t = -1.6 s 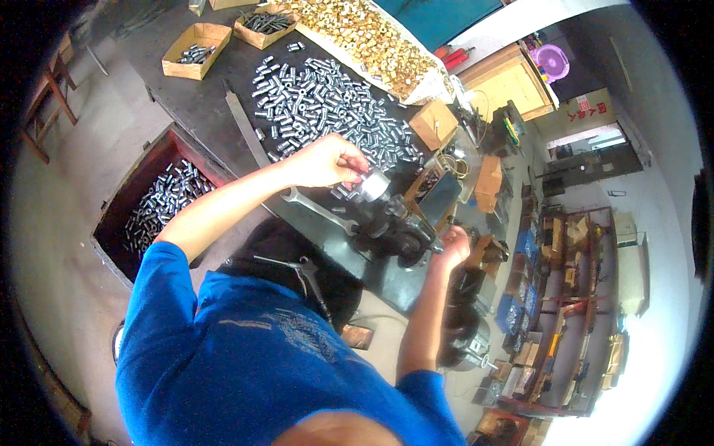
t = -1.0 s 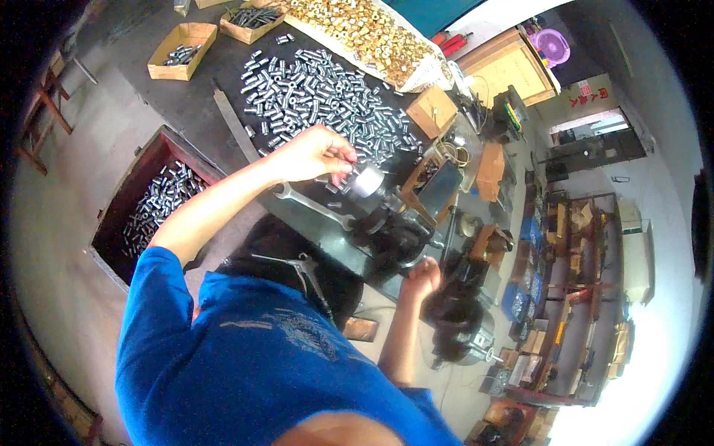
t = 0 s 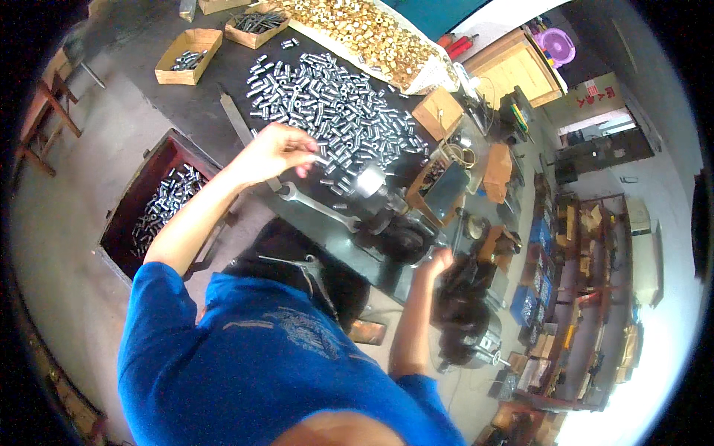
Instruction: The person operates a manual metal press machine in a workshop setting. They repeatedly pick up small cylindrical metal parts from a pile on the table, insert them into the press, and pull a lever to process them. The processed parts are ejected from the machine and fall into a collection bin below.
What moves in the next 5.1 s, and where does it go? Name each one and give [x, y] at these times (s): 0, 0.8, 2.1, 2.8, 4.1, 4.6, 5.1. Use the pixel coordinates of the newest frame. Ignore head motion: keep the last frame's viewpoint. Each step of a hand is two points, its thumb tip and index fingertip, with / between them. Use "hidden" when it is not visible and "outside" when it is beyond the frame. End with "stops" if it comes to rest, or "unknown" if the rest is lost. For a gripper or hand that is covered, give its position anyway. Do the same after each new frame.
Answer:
metal crank handle: [426, 258] [419, 264] [444, 264] [429, 275] [446, 257] [434, 241] [432, 271]
small silver metal cylinder: hidden [340, 175] [353, 172] [357, 170] [352, 169] [336, 165] hidden
left hand: [310, 158]/[314, 155] [325, 183]/[330, 178] [351, 168]/[355, 166] [352, 174]/[358, 169] [355, 161]/[344, 175] [342, 157]/[332, 170] [180, 193]/[172, 197]
right hand: [449, 242]/[441, 237] [440, 264]/[432, 262] [482, 254]/[474, 251] [466, 272]/[456, 270] [486, 253]/[479, 247] [449, 241]/[443, 237] [470, 273]/[462, 269]

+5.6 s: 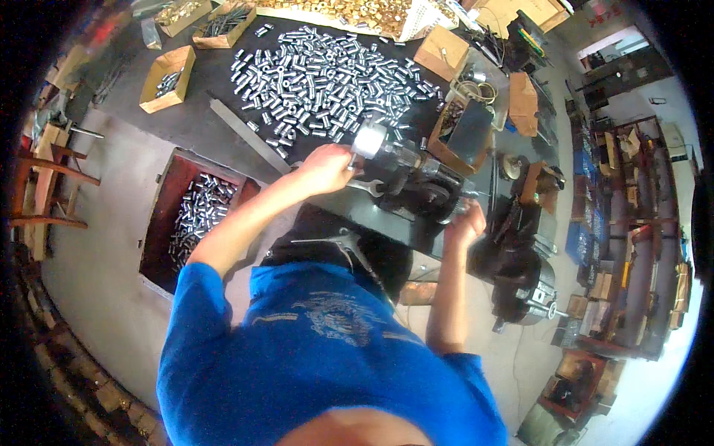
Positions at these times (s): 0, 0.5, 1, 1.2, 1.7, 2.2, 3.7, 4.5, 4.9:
metal crank handle: [459, 210] [456, 217] [459, 219] [457, 218] [484, 200] [455, 229] [482, 198] [483, 201] [457, 216]
left hand: [349, 172]/[352, 165] [348, 181]/[345, 173] [349, 133]/[355, 128] [352, 133]/[357, 129] [347, 136]/[354, 128] [353, 133]/[357, 130] [362, 123]/[346, 142] [361, 122]/[344, 144] [351, 122]/[342, 145]
right hand: [474, 202]/[468, 199] [475, 210]/[468, 209] [476, 211]/[470, 208] [480, 217]/[472, 213] [520, 179]/[514, 175] [481, 219]/[474, 217] [522, 185]/[513, 182] [522, 188]/[514, 184] [476, 211]/[470, 210]

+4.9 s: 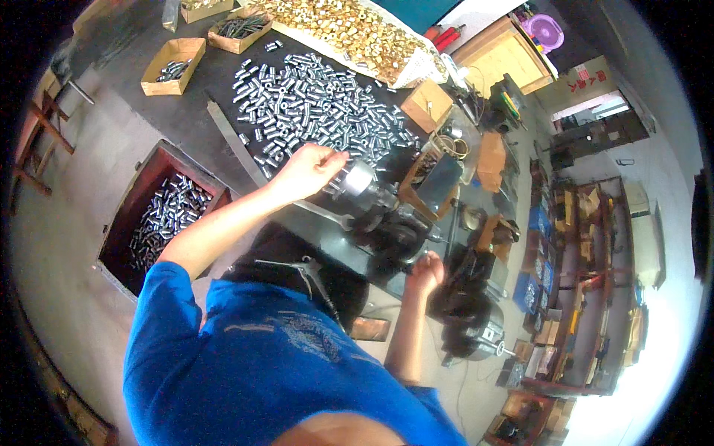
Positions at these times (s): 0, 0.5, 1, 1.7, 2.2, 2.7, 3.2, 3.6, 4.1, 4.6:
metal crank handle: [418, 258] [444, 242] [421, 254] [421, 254] [421, 254] [421, 254] [421, 254] [421, 254] [413, 264] [415, 268]
air blow gun: [310, 270] [310, 270] [310, 270] [345, 304] [342, 299] [339, 294] [317, 285] [304, 270] stops
small silver metal cylinder: [345, 166] [336, 162] [275, 246] [281, 250] [270, 257] [264, 258] [263, 240] [318, 178] [348, 169] [350, 170]
left hand: [344, 157]/[330, 176] [337, 158]/[332, 173] [269, 239]/[283, 237] [275, 253]/[284, 245] [268, 262]/[270, 255] [266, 267]/[265, 253] [260, 248]/[262, 238] [315, 183]/[321, 174] [346, 166]/[350, 168] [345, 173]/[353, 166]
right hand: [436, 255]/[431, 253] [478, 243]/[474, 240] [347, 299]/[349, 287] [338, 323]/[335, 312] [341, 318]/[338, 309] [338, 315]/[337, 310] [319, 309]/[322, 308] [338, 300]/[335, 283] [436, 270]/[428, 269] [439, 271]/[438, 269]

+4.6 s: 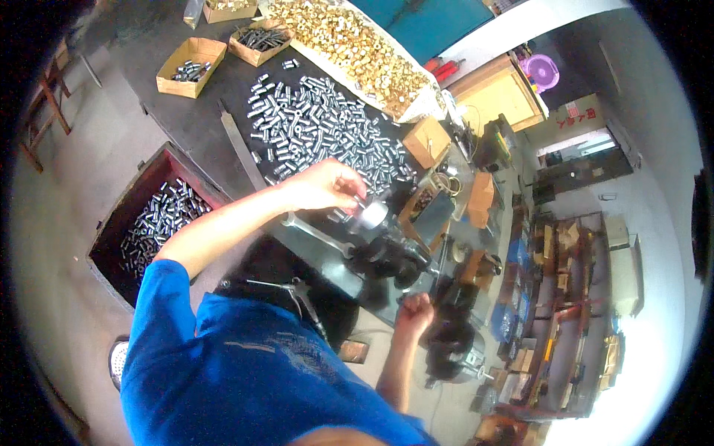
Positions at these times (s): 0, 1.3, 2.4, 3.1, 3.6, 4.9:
metal crank handle: [406, 297] [438, 275] [432, 270] [430, 269] [402, 295] [405, 298]
small silver metal cylinder: [360, 203] [362, 204] [355, 201] [259, 180] hidden hidden
left hand: [356, 206]/[364, 199] [357, 207]/[365, 199] [355, 196]/[350, 202] [253, 178]/[251, 182] [303, 215]/[304, 209] [357, 200]/[360, 200]
right hand: [427, 300]/[426, 297] [472, 267]/[468, 266] [468, 264]/[464, 261] [467, 260]/[460, 257] [427, 294]/[422, 292] [429, 297]/[426, 296]

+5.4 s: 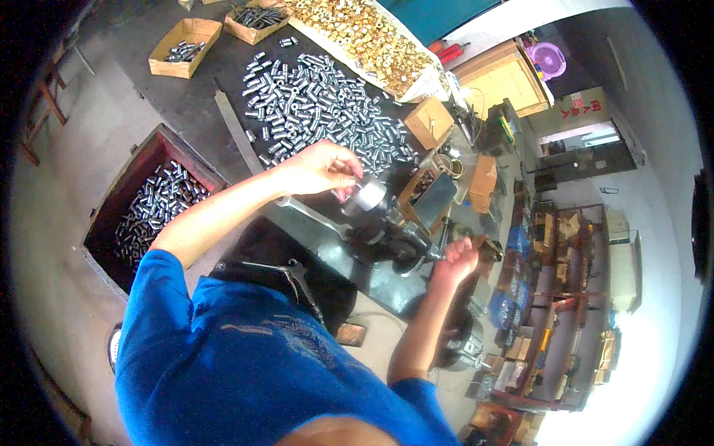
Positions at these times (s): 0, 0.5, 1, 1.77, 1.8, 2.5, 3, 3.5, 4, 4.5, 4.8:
metal crank handle: [435, 256] [409, 285] [434, 253] [416, 282] [413, 284] [420, 279] [433, 252] [404, 270] [403, 271] [407, 272] [405, 282]
small silver metal cylinder: [358, 184] [359, 184] [359, 183] [356, 181] [355, 181] [354, 181] [309, 169] hidden hidden hidden hidden
left hand: [355, 182]/[361, 179] [356, 182]/[361, 178] [356, 185]/[361, 179] [358, 174]/[346, 188] [358, 174]/[346, 188] [357, 170]/[341, 185] [309, 158]/[290, 175] [258, 185]/[257, 182] [334, 203]/[327, 196] [354, 178]/[358, 175] [355, 183]/[362, 178]
right hand: [469, 246]/[465, 243] [438, 280]/[433, 278] [465, 241]/[463, 238] [446, 282]/[442, 280] [440, 282]/[436, 280] [457, 281]/[447, 280] [464, 241]/[458, 237] [424, 271]/[420, 269] [421, 267]/[418, 265] [421, 270]/[419, 268] [429, 278]/[425, 276]

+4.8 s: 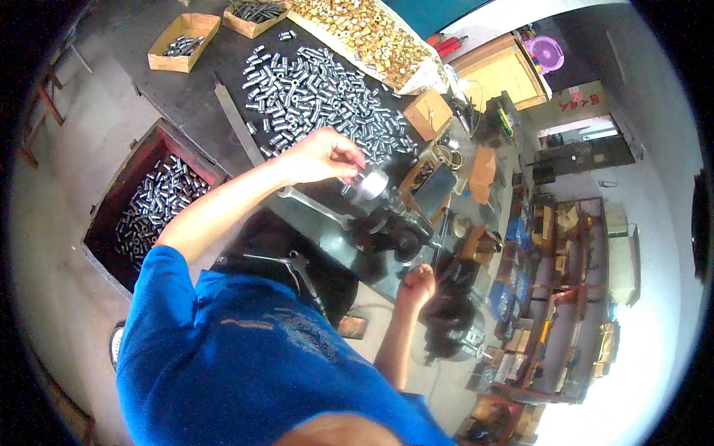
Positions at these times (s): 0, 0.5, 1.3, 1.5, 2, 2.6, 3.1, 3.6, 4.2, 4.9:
metal crank handle: [406, 272] [436, 243] [435, 244] [434, 247] [413, 260] [416, 274] [432, 242] [404, 263] [407, 261] [407, 273]
small silver metal cylinder: [360, 174] [364, 172] [361, 172] [361, 173] [359, 173] [352, 170] [268, 161] hidden hidden hidden
small silver metal cylinder: hidden hidden hidden hidden hidden hidden hidden hidden [336, 173] [357, 174]
left hand: [355, 173]/[363, 168] [357, 172]/[364, 168] [356, 175]/[363, 168] [356, 174]/[363, 167] [356, 169]/[358, 168] [348, 165]/[351, 162] [260, 158]/[261, 157] [244, 170]/[245, 167] [328, 178]/[331, 171] [353, 170]/[357, 165]
right hand: [429, 268]/[425, 266] [459, 227]/[455, 224] [470, 233]/[467, 231] [472, 243]/[468, 240] [428, 248]/[422, 245] [449, 272]/[442, 271] [466, 234]/[462, 230] [426, 263]/[421, 261] [425, 258]/[417, 255] [433, 271]/[428, 267]

